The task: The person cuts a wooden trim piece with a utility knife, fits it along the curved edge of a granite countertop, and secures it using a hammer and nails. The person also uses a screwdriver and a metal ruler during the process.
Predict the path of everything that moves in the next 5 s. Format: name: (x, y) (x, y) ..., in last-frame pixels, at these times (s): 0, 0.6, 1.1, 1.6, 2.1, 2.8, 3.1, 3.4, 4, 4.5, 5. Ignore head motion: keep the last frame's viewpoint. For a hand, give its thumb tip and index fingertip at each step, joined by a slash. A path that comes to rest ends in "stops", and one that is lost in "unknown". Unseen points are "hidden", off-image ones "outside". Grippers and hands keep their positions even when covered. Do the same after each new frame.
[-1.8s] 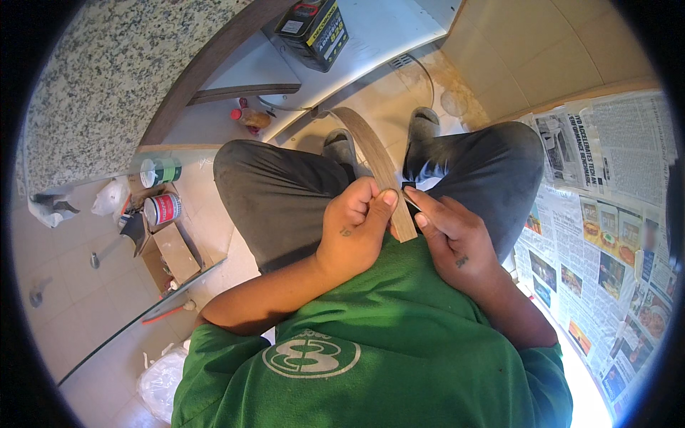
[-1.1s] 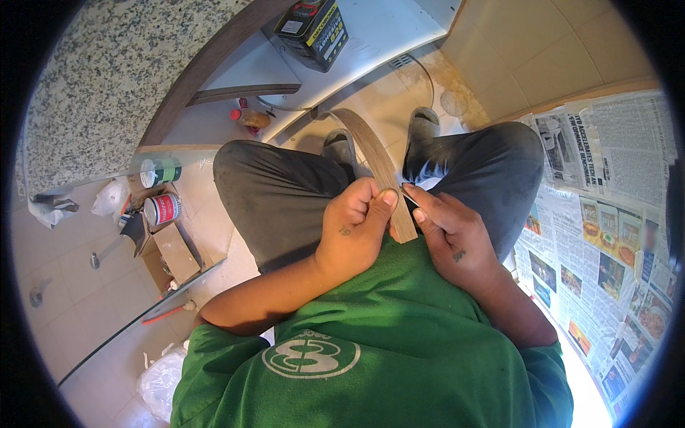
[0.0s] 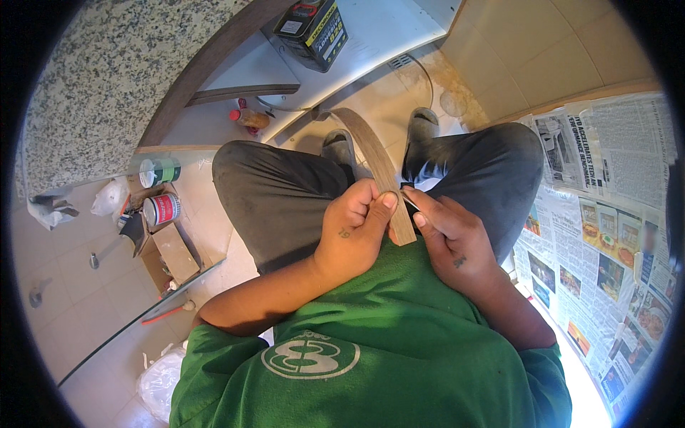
metal file with black and yellow handle: (411, 202) (409, 200) (411, 202) (414, 203) (413, 200) (407, 195) (405, 192) (405, 190) stops
right hand: (421, 220)/(412, 191) (420, 218)/(409, 187) (422, 220)/(413, 192) (421, 219)/(416, 189) (422, 214)/(414, 191) (412, 207)/(408, 188) (411, 202)/(407, 186) (411, 200)/(404, 190) (410, 193)/(404, 194) (415, 199)/(407, 186) (412, 193)/(402, 183)

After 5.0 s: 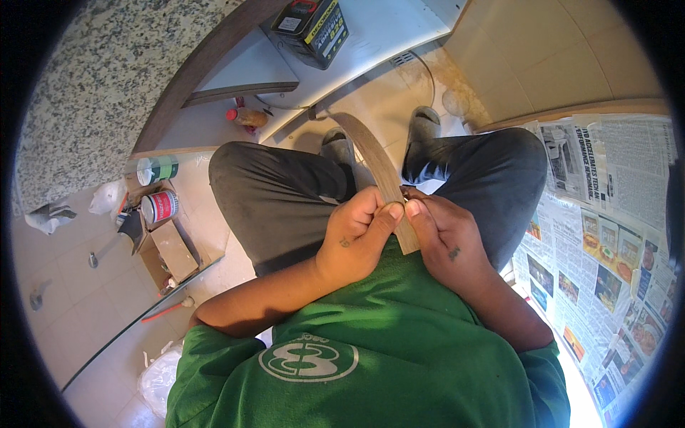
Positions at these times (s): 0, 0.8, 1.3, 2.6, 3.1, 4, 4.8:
right hand: (414, 206)/(404, 194) (414, 202)/(404, 200) (414, 205)/(404, 202) (411, 199)/(404, 210) (416, 202)/(406, 195) (419, 211)/(408, 215) (414, 203)/(404, 193)

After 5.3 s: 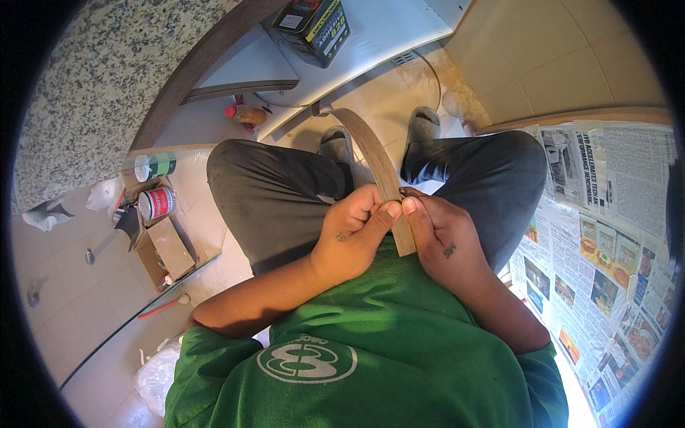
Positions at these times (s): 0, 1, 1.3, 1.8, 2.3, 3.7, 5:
wood-grain edge trim strip: (376, 155) (374, 154) (373, 152) (376, 151) (374, 152) (387, 143) (482, 43)
metal file with black and yellow handle: (406, 192) (406, 189) (407, 187) (439, 179) (438, 167) (493, 224) (531, 95)
left hand: (395, 204)/(399, 210) (392, 205)/(391, 215) (393, 204)/(391, 215) (390, 196)/(396, 205) (385, 191)/(393, 197) (410, 185)/(418, 169) (487, 0)/(465, 5)
right hand: (411, 204)/(400, 200) (408, 198)/(401, 211) (407, 196)/(400, 207) (410, 181)/(419, 190) (417, 173)/(424, 182) (464, 192)/(455, 184) (557, 43)/(546, 39)

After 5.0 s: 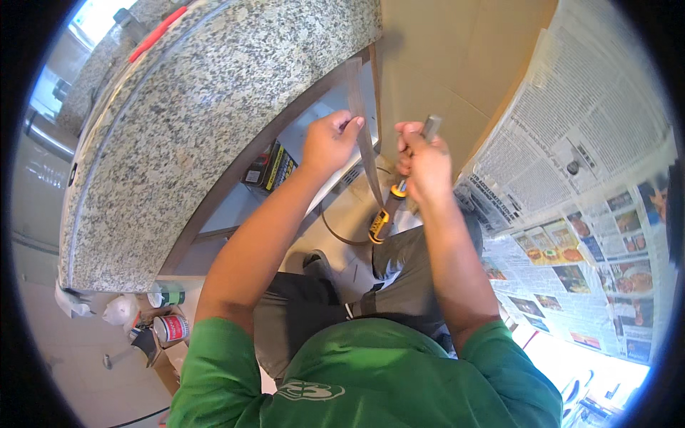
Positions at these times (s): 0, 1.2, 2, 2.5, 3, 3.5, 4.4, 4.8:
wood-grain edge trim strip: (367, 155) (402, 174) (401, 178) stops
metal file with black and yellow handle: (406, 177) (399, 141) stops
left hand: (358, 121)/(348, 132) (373, 66)/(368, 71) (373, 63)/(372, 75) (373, 64)/(371, 74) (370, 61)/(369, 69) (369, 62)/(368, 70) (367, 60)/(367, 65) (368, 61)/(364, 65)
right hand: (408, 124)/(402, 125) (388, 101)/(387, 109) (390, 102)/(388, 113) (391, 102)/(387, 111) (390, 101)/(389, 109) stops

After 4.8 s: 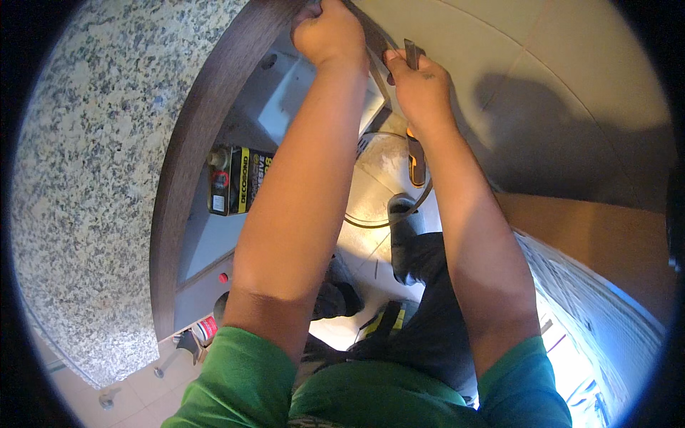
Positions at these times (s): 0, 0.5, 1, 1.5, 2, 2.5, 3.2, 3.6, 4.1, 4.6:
left hand: outside/(327, 4) (348, 7)/outside (354, 3)/outside outside outside (334, 3)/(331, 11) outside/(337, 2) outside outside outside

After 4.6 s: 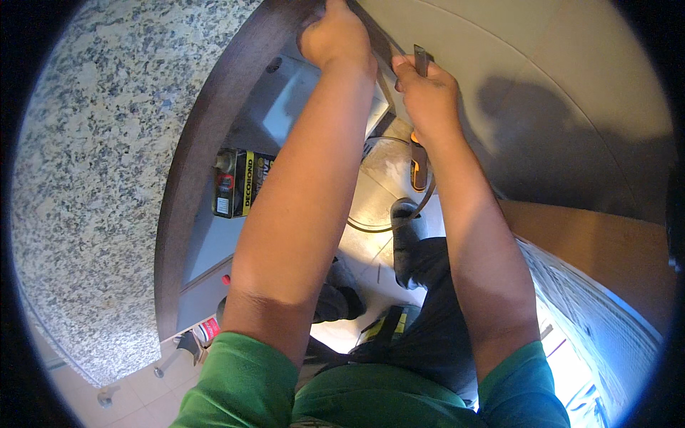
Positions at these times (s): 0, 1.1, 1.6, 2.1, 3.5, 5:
wood-grain edge trim strip: (430, 190) (428, 193) (432, 191) (432, 186) (432, 193) (435, 205)
metal file with black and yellow handle: (418, 127) (419, 129) (418, 128) (418, 130) (420, 131) (428, 140)
left hand: outside/(340, 5) outside/(332, 7) (342, 1)/(331, 10) (333, 1)/(332, 5) (340, 27)/outside outside
right hand: (393, 57)/(391, 65) (392, 57)/(390, 64) (394, 57)/(392, 62) (393, 60)/(390, 64) (398, 58)/(395, 61) (406, 71)/(407, 74)

